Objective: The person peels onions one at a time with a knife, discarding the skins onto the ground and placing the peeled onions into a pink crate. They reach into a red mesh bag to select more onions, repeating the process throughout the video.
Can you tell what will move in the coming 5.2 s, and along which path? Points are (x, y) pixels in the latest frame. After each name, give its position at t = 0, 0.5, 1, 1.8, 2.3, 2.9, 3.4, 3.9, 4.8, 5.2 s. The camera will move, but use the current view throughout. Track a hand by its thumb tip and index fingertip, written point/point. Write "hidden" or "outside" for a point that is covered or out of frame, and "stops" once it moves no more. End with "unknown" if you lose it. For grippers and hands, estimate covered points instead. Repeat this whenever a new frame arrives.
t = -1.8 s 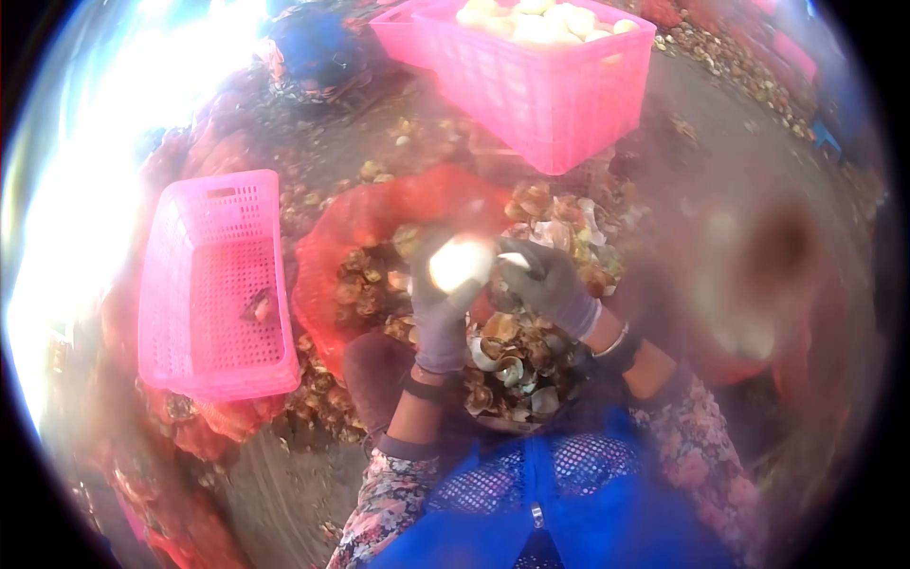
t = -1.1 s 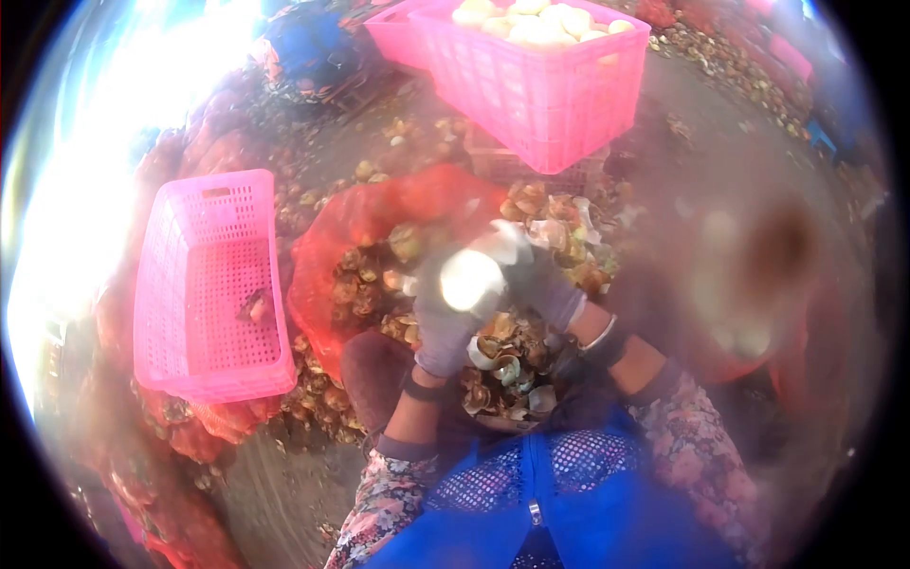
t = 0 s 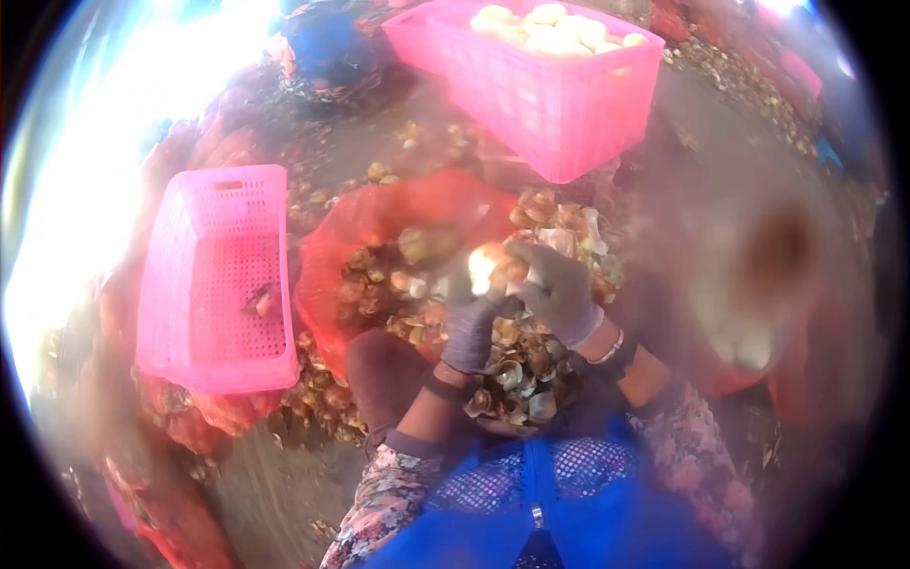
small pale onion: (489, 269) (489, 275) (491, 279) (480, 273) (478, 273) (481, 273) (495, 284) (491, 285) (502, 289) (486, 275)
small curved knife: (540, 256) (533, 277) hidden hidden hidden hidden hidden hidden hidden (529, 271)
left hand: (503, 280)/(491, 252) (509, 295)/(480, 251) (500, 308)/(499, 257) (475, 283)/(489, 251) (479, 285)/(484, 255) (496, 290)/(480, 251) (512, 295)/(492, 258) (512, 297)/(483, 258) (524, 309)/(488, 254) (510, 287)/(480, 249)
right hand: (510, 273)/(508, 244) (513, 276)/(509, 247) (557, 229)/(550, 203) (511, 283)/(501, 250) (503, 286)/(496, 248) (517, 278)/(503, 248) (503, 279)/(492, 254) (499, 291)/(491, 267) (511, 281)/(499, 253) (508, 285)/(499, 252)

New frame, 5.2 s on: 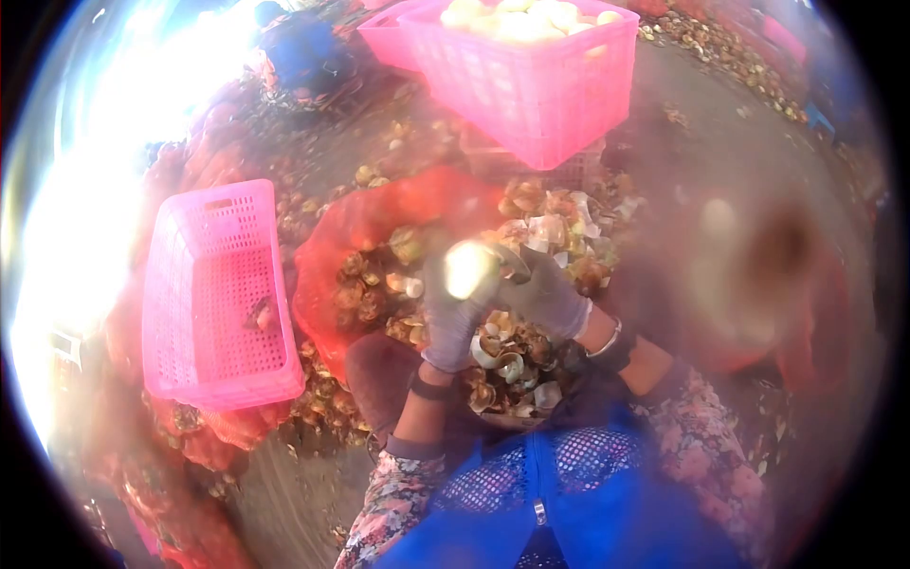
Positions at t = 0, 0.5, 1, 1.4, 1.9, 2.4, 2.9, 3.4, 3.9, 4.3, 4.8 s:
small pale onion: (471, 269) (470, 277) (489, 294) (477, 278) (491, 287) (446, 267) (433, 265) (467, 276) (479, 259) (454, 256) (456, 261)
small curved knife: (515, 262) (517, 262) hidden hidden hidden hidden (503, 271) (518, 260) (522, 240) (511, 269) (512, 273)
left hand: (495, 280)/(463, 243) (486, 289)/(467, 256) (507, 308)/(486, 262) (504, 299)/(464, 254) (518, 316)/(477, 254) (430, 271)/(461, 248) (393, 268)/(453, 242) (444, 266)/(484, 265) (494, 279)/(477, 249) (460, 277)/(454, 249) (459, 278)/(431, 241)
right hand: (495, 277)/(483, 244) (498, 278)/(497, 260) (510, 257)/(512, 248) (526, 259)/(511, 220) (530, 251)/(516, 239) (539, 269)/(510, 250) (504, 282)/(482, 251) (500, 281)/(487, 242) (516, 258)/(501, 281) (504, 279)/(488, 247) (507, 287)/(486, 258)

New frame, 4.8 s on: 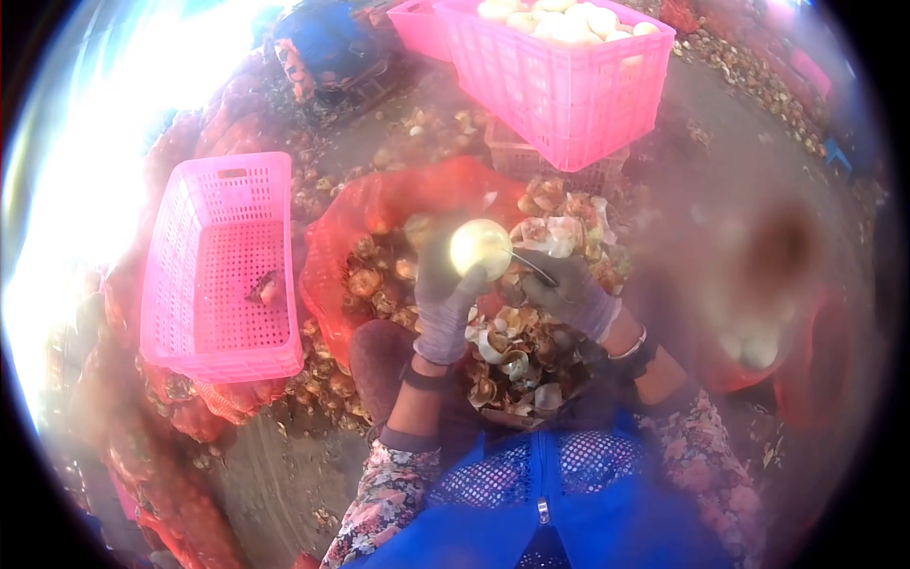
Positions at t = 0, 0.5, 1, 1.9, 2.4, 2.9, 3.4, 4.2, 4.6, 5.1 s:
small pale onion: (481, 249) (511, 266) (508, 263) (524, 323) (511, 302) (441, 250) (835, 228) hidden hidden hidden
small curved knife: (533, 267) (532, 272) (531, 263) hidden hidden (575, 215) (552, 225) (522, 236) hidden hidden
large greenish onion: (421, 230) (421, 230) (421, 230) (421, 230) (421, 230) (421, 230) (421, 230) (421, 230) (421, 230) (516, 234)
left hand: (482, 266)/(456, 227) (486, 275)/(515, 255) (467, 266)/(511, 249) (474, 302)/(528, 288) (477, 282)/(505, 277) (430, 249)/(442, 231) (771, 260)/(761, 194) (247, 223)/(263, 168) (545, 189)/(523, 151) (695, 276)/(690, 241)
right hand: (527, 281)/(509, 250) (516, 284)/(505, 265) (525, 275)/(505, 253) (554, 365)/(545, 378) (553, 374)/(537, 380) (563, 257)/(556, 266) (544, 244)/(534, 236) (525, 261)/(506, 248) (478, 210)/(473, 191) (520, 226)/(514, 204)

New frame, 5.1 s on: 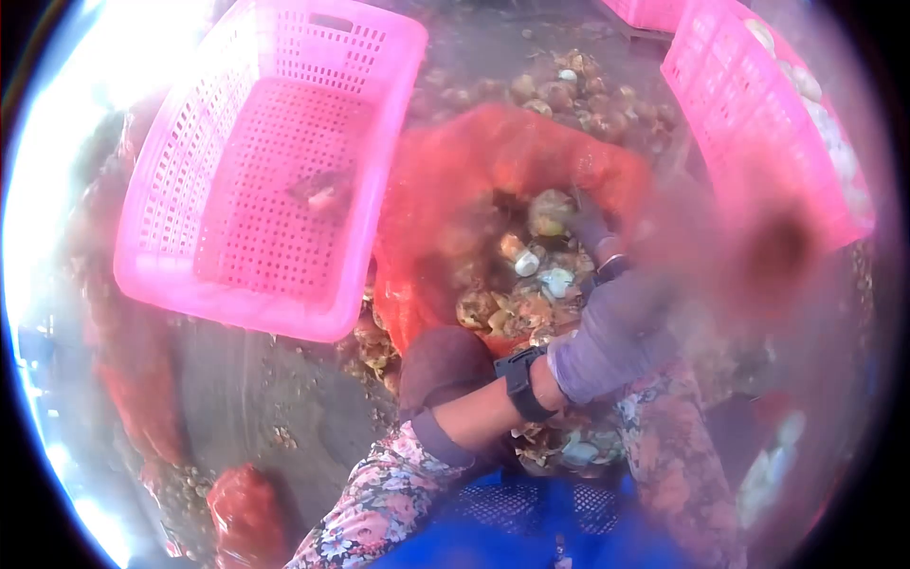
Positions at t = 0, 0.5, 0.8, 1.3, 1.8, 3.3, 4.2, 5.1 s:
small curved knife: hidden hidden (636, 228) (695, 257) (697, 290) hidden hidden (713, 312)
large greenish onion: (552, 215) (580, 222) (602, 229) (623, 234) (632, 247) (652, 286) (664, 263) (650, 261)
left hand: (683, 322)/(694, 276) (630, 261)/(625, 228) (601, 230)/(582, 193) (652, 265)/(642, 186) (673, 299)/(651, 179) (664, 294)/(697, 282) (669, 274)/(704, 228) (694, 325)/(674, 211)
right hand: (552, 202)/(559, 182) (551, 270)/(559, 248) (588, 242)/(607, 210) (692, 299)/(692, 238) (690, 325)/(686, 260) (735, 321)/(728, 247) (791, 263)/(772, 257) (704, 321)/(705, 292)

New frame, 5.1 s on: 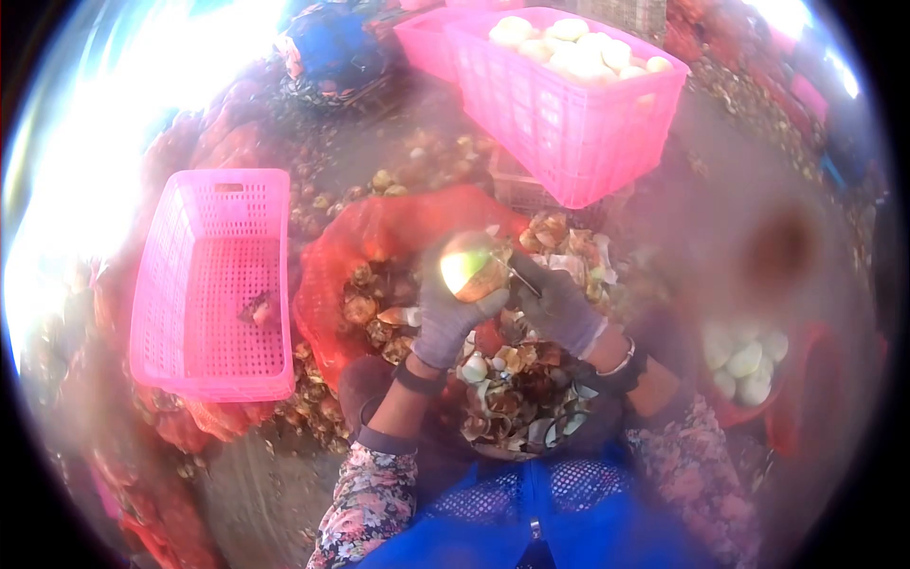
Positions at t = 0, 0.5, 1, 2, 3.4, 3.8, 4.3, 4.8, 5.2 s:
small curved knife: (523, 279) (520, 285) hidden hidden (545, 287) (558, 267) (584, 230) (596, 234) (607, 230)
large greenish onion: (472, 267) (485, 282) (496, 291) (512, 333) (500, 293) (492, 290) (499, 298) (507, 266) (490, 279)
left hand: (505, 296)/(458, 232) (508, 303)/(455, 244) (492, 293)/(507, 258) (495, 364)/(536, 289) (523, 319)/(486, 237) (506, 311)/(469, 232) (508, 332)/(474, 230) (501, 295)/(487, 234) (503, 285)/(500, 257)
right hand: (520, 288)/(509, 270) (497, 287)/(487, 271) (509, 275)/(493, 246) (563, 256)/(563, 220) (527, 279)/(511, 256) (536, 281)/(525, 253) (553, 268)/(550, 248) (548, 255)/(542, 245) (528, 278)/(527, 253)

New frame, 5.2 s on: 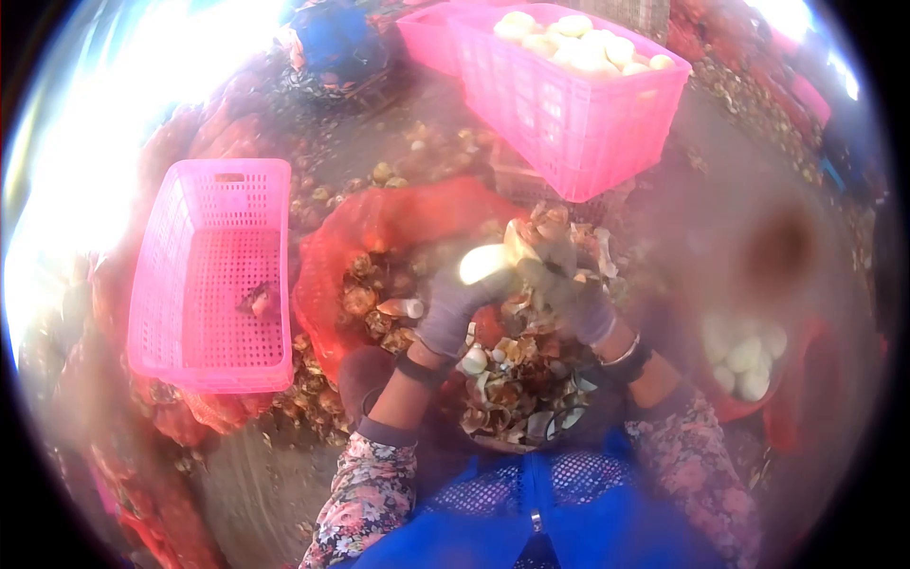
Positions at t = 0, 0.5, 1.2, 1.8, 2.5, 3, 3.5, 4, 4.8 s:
small curved knife: (605, 219) (616, 215) (529, 274) (541, 278) (531, 292) (555, 239) (548, 263) (554, 246) (561, 223)
large greenish onion: (489, 266) (436, 249) (469, 244) (495, 276) (496, 274) (504, 286) (489, 259) (485, 263) (503, 277)
left hand: (503, 272)/(499, 245) (474, 256)/(460, 227) (494, 265)/(491, 233) (506, 284)/(514, 248) (513, 291)/(511, 246) (525, 312)/(504, 245) (484, 254)/(498, 230) (494, 270)/(489, 232) (526, 293)/(489, 246)
right hand: (526, 265)/(526, 241) (579, 229)/(565, 236) (507, 271)/(504, 231) (521, 270)/(511, 234) (527, 283)/(502, 241) (536, 273)/(522, 249) (535, 255)/(525, 241) (556, 246)/(552, 211) (548, 257)/(543, 210)

